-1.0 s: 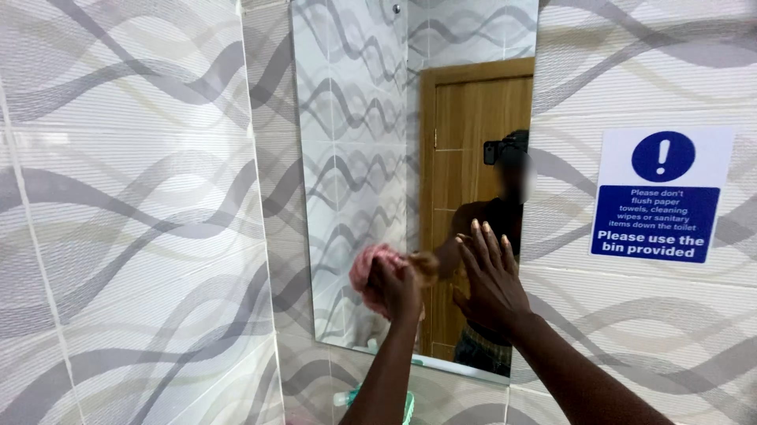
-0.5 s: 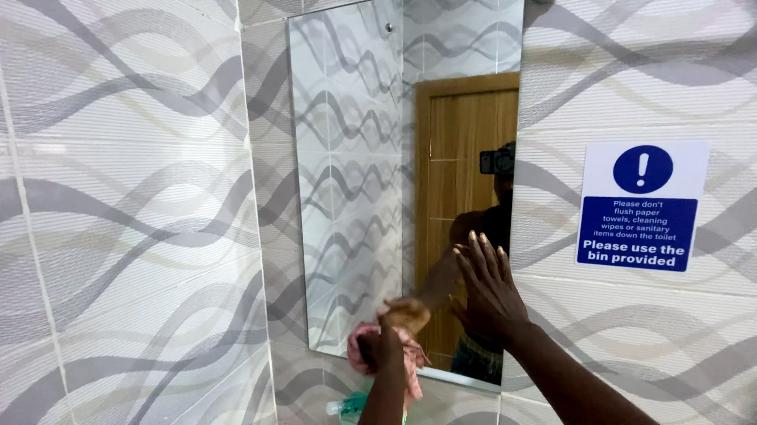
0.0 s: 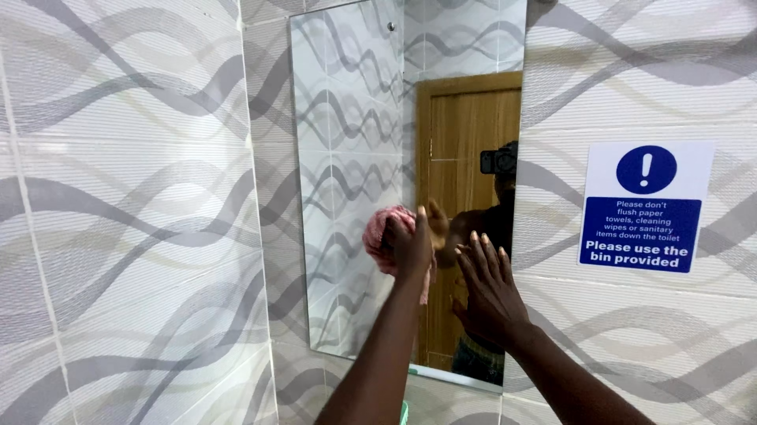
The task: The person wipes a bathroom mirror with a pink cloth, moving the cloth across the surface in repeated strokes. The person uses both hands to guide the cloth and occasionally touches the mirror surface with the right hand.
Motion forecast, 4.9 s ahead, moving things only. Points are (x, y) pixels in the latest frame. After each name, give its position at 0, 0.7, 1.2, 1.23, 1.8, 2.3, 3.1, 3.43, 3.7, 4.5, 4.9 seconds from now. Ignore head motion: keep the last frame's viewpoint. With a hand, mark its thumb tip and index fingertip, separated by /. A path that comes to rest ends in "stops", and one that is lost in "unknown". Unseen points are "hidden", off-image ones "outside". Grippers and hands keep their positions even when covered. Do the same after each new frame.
pink cloth: (390, 238) (410, 331) (415, 316) (415, 307) (421, 257) (457, 240) (471, 249) (473, 270) (473, 265) (458, 298) (454, 304)
left hand: (420, 214)/(391, 217) (451, 337)/(412, 322) (448, 296)/(412, 295) (451, 289)/(417, 286) (464, 255)/(440, 241) (495, 258)/(490, 230) (514, 277)/(505, 241) (510, 295)/(504, 264) (506, 292)/(501, 259) (494, 326)/(482, 293) (490, 329)/(463, 298)
right hand: (452, 305)/(458, 249) (452, 296)/(458, 244) (469, 297)/(467, 247) (471, 295)/(469, 246) (505, 271)/(497, 233) (534, 283)/(511, 233) (512, 276)/(515, 230) (519, 284)/(513, 238) (529, 285)/(514, 242) (525, 328)/(509, 281) (546, 302)/(542, 289)

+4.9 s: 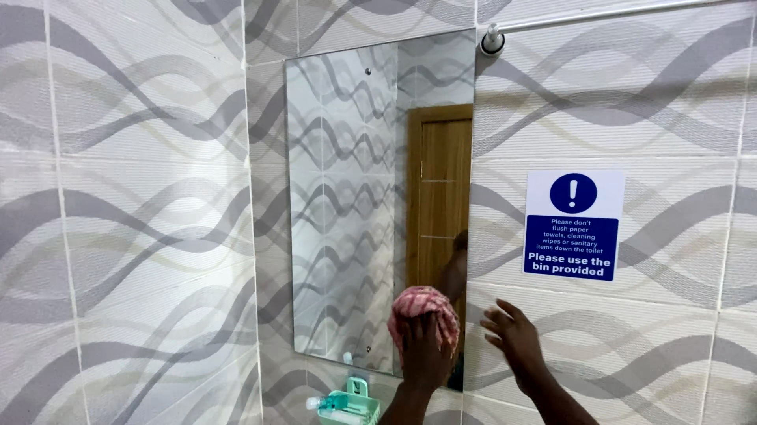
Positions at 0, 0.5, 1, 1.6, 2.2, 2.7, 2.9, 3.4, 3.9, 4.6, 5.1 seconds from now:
pink cloth: (423, 314) (428, 307) (435, 308) (428, 324) (442, 321) (444, 337) (447, 358) (455, 341) (455, 319) (422, 361) (445, 296)
left hand: (453, 336)/(432, 309) (462, 323)/(441, 301) (474, 320)/(450, 297) (436, 325)/(423, 318) (443, 322)/(440, 325) (434, 333)/(443, 347) (441, 359)/(448, 372) (453, 334)/(455, 341) (440, 308)/(439, 309) (425, 356)/(427, 345) (433, 290)/(435, 283)
right hand: (496, 311)/(497, 301) (518, 310)/(510, 319) (515, 297)/(500, 306) (474, 344)/(468, 350) (458, 335)/(446, 345) (459, 346)/(452, 360) (459, 367)/(452, 377) (470, 338)/(466, 353) (466, 313)/(476, 318) (429, 372)/(425, 371) (462, 290)/(470, 291)

